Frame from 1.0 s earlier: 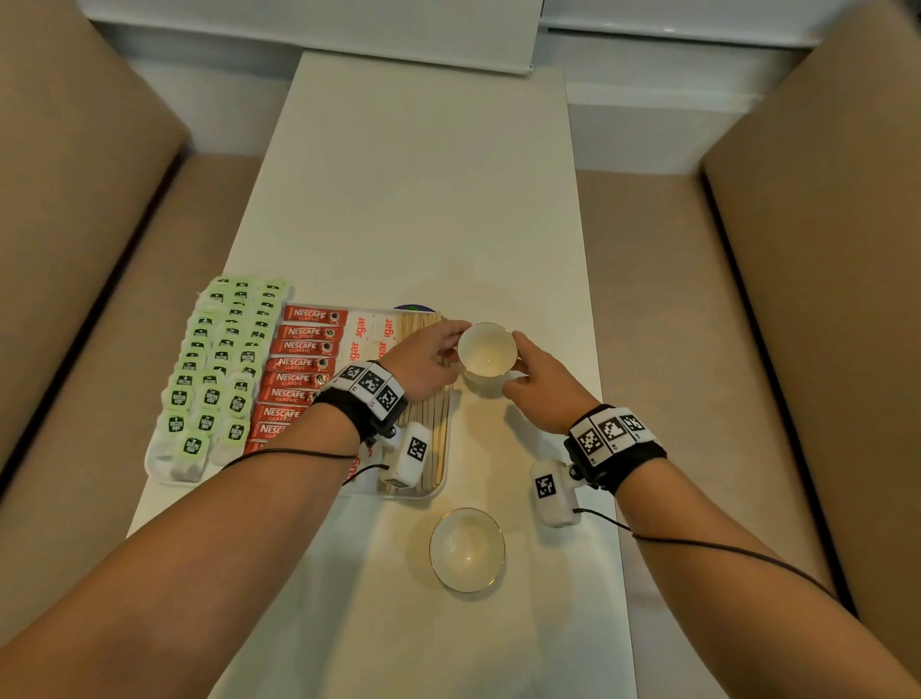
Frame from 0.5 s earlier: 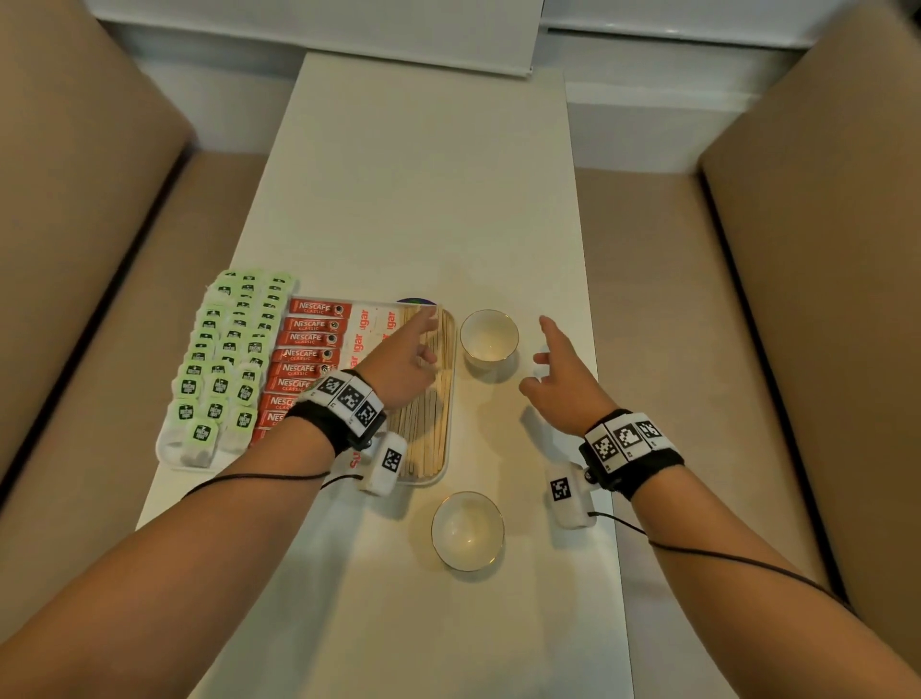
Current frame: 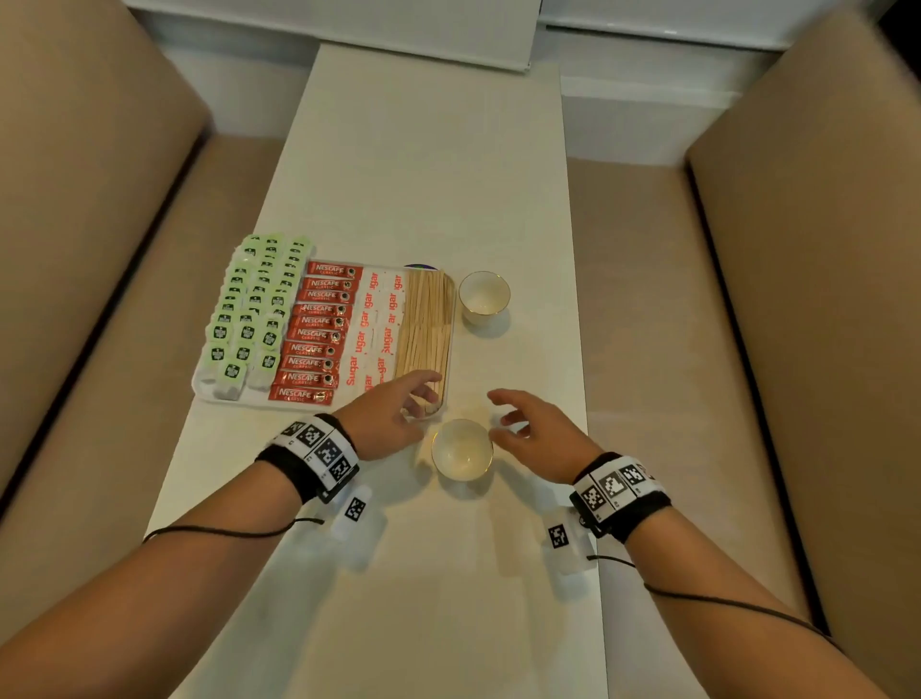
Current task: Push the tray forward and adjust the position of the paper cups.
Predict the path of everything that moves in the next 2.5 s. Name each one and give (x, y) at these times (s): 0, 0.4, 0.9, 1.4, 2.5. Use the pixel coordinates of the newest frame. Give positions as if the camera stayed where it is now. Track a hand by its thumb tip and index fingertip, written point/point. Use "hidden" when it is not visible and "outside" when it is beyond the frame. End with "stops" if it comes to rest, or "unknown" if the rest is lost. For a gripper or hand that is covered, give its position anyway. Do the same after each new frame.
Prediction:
white paper cup: (462, 451) (463, 451) (476, 377) (481, 353) (481, 345)
left hand: (420, 429)/(440, 378) (453, 483)/(449, 422) (459, 401)/(460, 351) (461, 372)/(473, 335) (460, 359)/(468, 324)
right hand: (492, 429)/(489, 390) (470, 490)/(477, 434) (481, 410)/(486, 365) (486, 381)/(490, 345) (486, 370)/(499, 331)

